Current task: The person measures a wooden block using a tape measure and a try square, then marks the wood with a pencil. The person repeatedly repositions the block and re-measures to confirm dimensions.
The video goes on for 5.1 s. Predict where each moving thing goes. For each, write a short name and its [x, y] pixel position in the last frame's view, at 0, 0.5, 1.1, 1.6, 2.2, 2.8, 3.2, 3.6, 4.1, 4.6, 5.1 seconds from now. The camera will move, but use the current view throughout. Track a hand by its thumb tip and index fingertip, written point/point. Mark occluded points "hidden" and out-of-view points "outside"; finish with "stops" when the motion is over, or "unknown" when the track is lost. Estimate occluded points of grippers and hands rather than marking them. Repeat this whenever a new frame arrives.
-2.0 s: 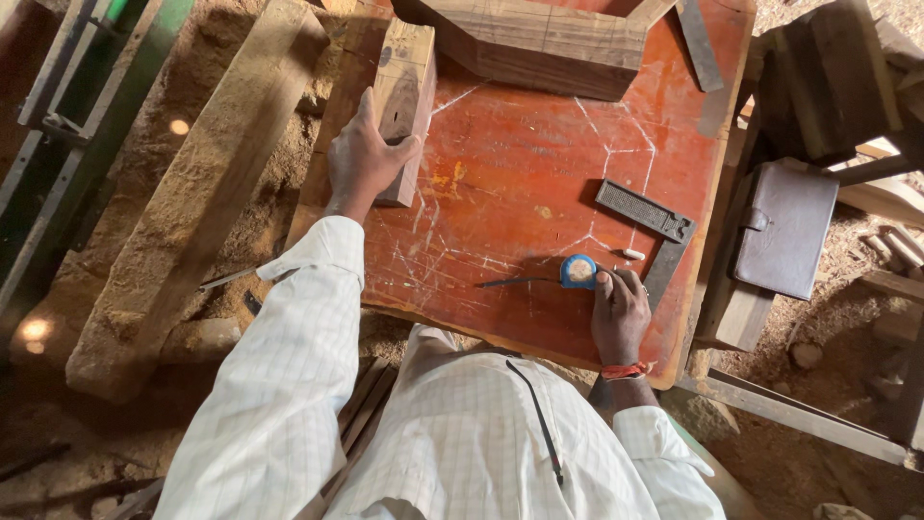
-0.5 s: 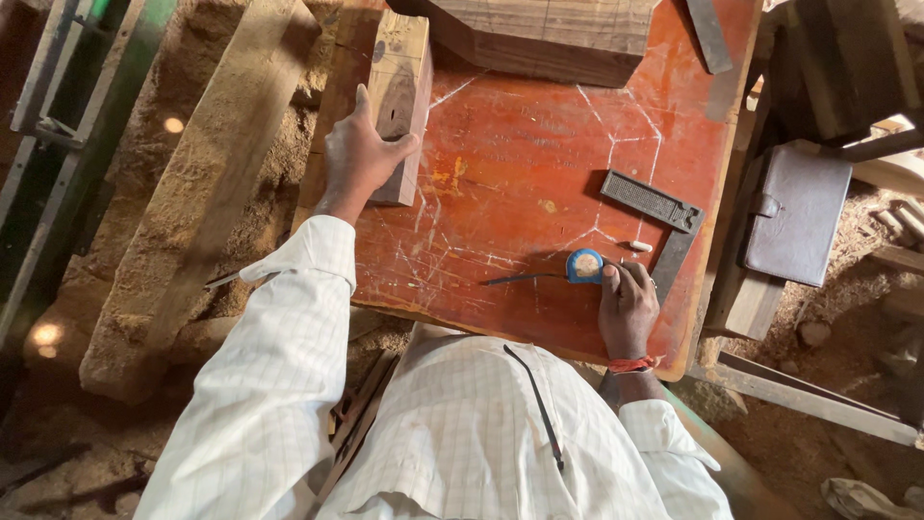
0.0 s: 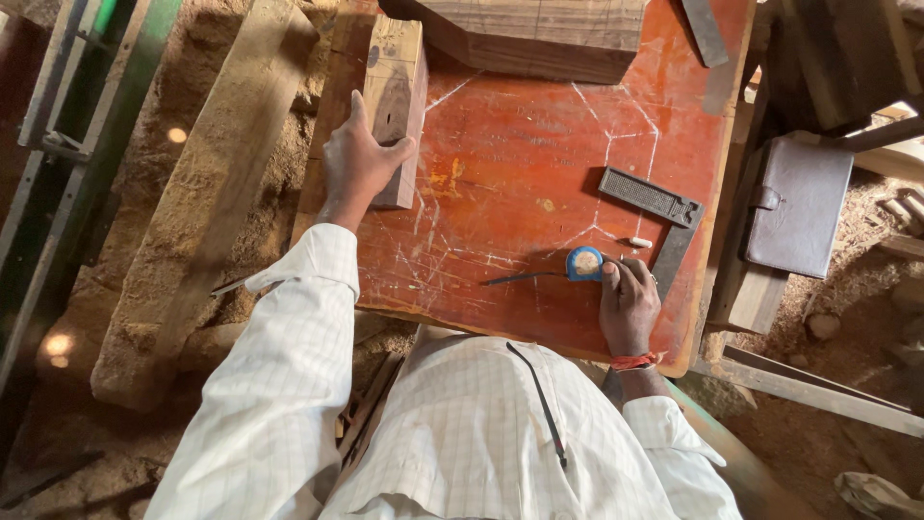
short two-tone wooden block with knot: [393, 110] [382, 122] [382, 122] [382, 122] [382, 122] [382, 122] [382, 122] [382, 122] [382, 122] [344, 128] [345, 123]
left hand: [410, 146]/[349, 92] [343, 122]/[331, 120] [368, 248]/[356, 228] [368, 252]/[356, 232] [369, 248]/[358, 229] [368, 245]/[357, 226] [374, 248]/[362, 228] [340, 237]/[334, 217] [329, 189]/[363, 191] [334, 206]/[360, 195] [337, 209]/[359, 193]
right hand: [609, 264]/[606, 260] [611, 264]/[609, 262] [607, 261]/[606, 262] [610, 262]/[612, 265] [612, 265]/[610, 261] [615, 260]/[617, 264] [623, 259]/[624, 263] [627, 277]/[616, 268] [507, 258]/[499, 251] [401, 220]/[398, 209] [401, 220]/[398, 210]

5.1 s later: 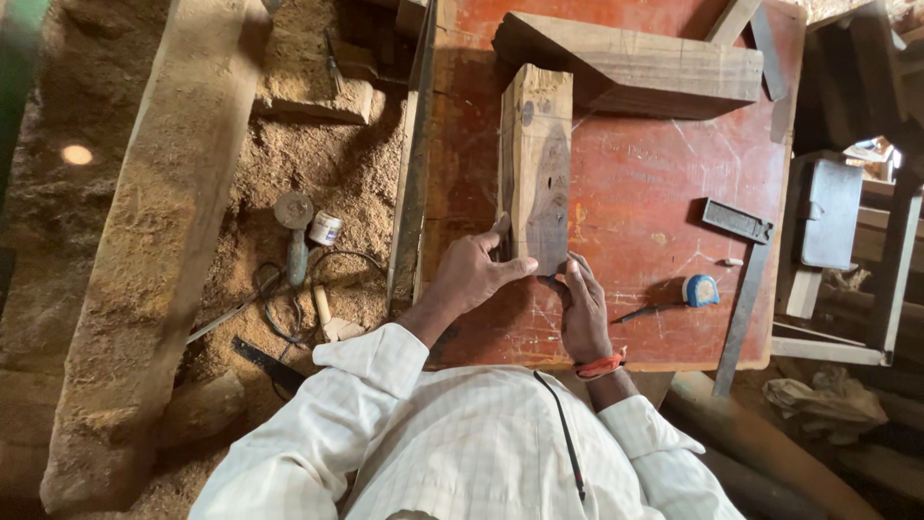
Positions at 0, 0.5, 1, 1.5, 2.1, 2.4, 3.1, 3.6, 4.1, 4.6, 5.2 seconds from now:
left hand: [534, 266]/[516, 237] [533, 267]/[510, 230] [541, 276]/[510, 219] [500, 292]/[457, 221] [497, 275]/[446, 205] [497, 276]/[445, 206] [503, 280]/[446, 207] [504, 285]/[448, 209] [502, 287]/[451, 209] stops
right hand: [573, 264]/[551, 251] [575, 264]/[553, 254] [572, 273]/[556, 256] [512, 243]/[565, 199] [540, 259]/[575, 216] [531, 281]/[577, 230] [533, 291]/[576, 238] [520, 285]/[577, 224] [536, 283]/[587, 227] [524, 283]/[576, 229] [528, 282]/[586, 227]

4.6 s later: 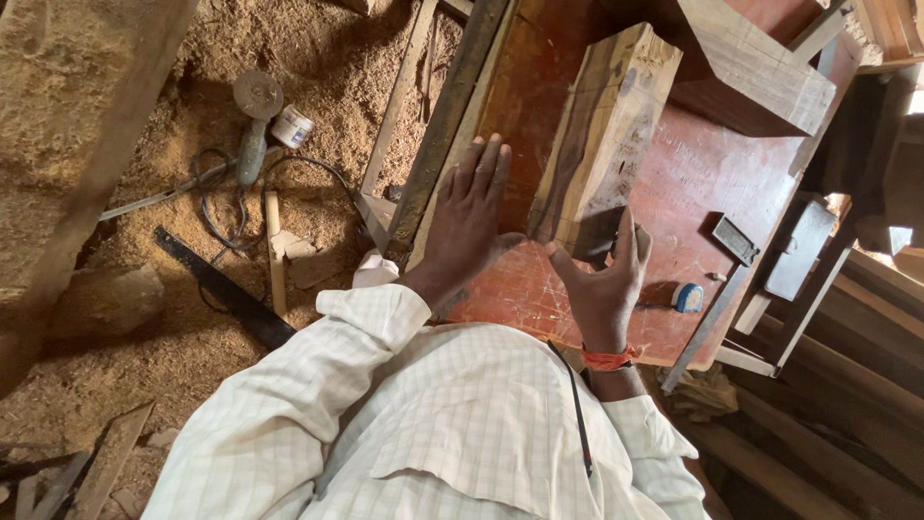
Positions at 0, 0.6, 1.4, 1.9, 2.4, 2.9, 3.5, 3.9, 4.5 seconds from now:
short two-tone wooden block with knot: [609, 140] [611, 142] [611, 139] [652, 145] [641, 142] [615, 142] [607, 141] stops
left hand: [523, 245]/[502, 147] [525, 245]/[505, 148] [521, 240]/[512, 155] [515, 246]/[513, 157] [517, 245]/[515, 156] [518, 245]/[518, 157] [522, 239]/[518, 159] [525, 245]/[518, 159] [526, 240]/[511, 148]
right hand: [553, 249]/[625, 208] [558, 249]/[633, 208] [571, 257]/[633, 221] [637, 250]/[676, 230] [609, 246]/[653, 237] [559, 247]/[603, 251] [548, 246]/[601, 250] [547, 249]/[594, 244] [552, 248]/[581, 258]

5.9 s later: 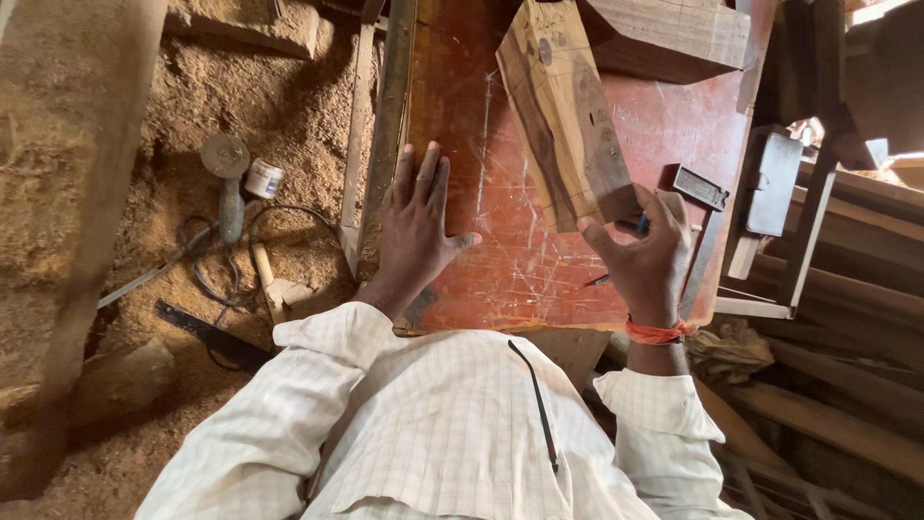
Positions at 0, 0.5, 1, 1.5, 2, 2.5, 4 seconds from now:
short two-tone wooden block with knot: [563, 116] [610, 200] [576, 213] [563, 208] [557, 201] [567, 208] [535, 172]
left hand: [478, 244]/[439, 156] [465, 237]/[449, 166] [533, 248]/[516, 196] [503, 229]/[486, 184] [481, 223]/[496, 147] [494, 235]/[496, 135] [485, 74]/[540, 51]
right hand: [587, 219]/[624, 187] [633, 287]/[672, 261] [551, 306]/[595, 297] [557, 307]/[602, 266] [615, 244]/[639, 185] [645, 297]/[648, 281] [513, 252]/[559, 252]

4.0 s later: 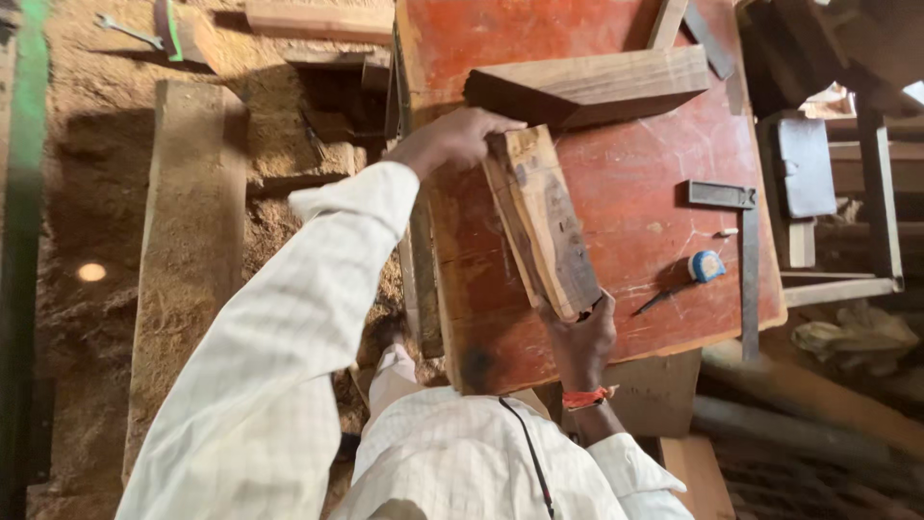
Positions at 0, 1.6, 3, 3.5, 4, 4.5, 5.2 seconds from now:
short two-tone wooden block with knot: [543, 222] [530, 198] [535, 199] [536, 200] [533, 200] [536, 204] [525, 184]
right hand: [541, 297]/[588, 287] [524, 288]/[557, 274] [528, 287]/[559, 278] [527, 287]/[557, 277] [524, 288]/[558, 276] [525, 286]/[554, 275] [523, 284]/[550, 273]

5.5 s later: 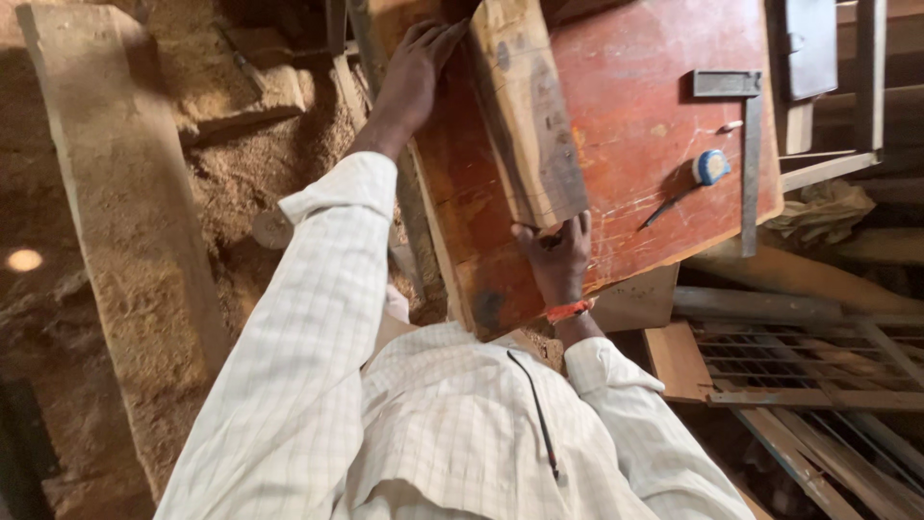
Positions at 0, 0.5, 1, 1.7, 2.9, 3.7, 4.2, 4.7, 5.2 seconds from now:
short two-tone wooden block with knot: [528, 113] [525, 80] [525, 80] [494, 74] [473, 84] [496, 126] [491, 87] [496, 97] [492, 96]
left hand: [429, 53]/[460, 18] [386, 70]/[407, 9] [437, 164]/[392, 141] [525, 122]/[454, 118] [414, 149]/[413, 132] [439, 164]/[426, 112] [495, 171]/[460, 122] [416, 161]/[459, 122] [414, 159]/[459, 118]
right hand: [522, 227]/[551, 210] [577, 261]/[561, 247] [631, 219]/[610, 212] [640, 203]/[621, 194] [601, 156]/[579, 156] [515, 218]/[545, 148] [502, 190]/[524, 168] [500, 200]/[524, 173] [495, 199]/[521, 168]

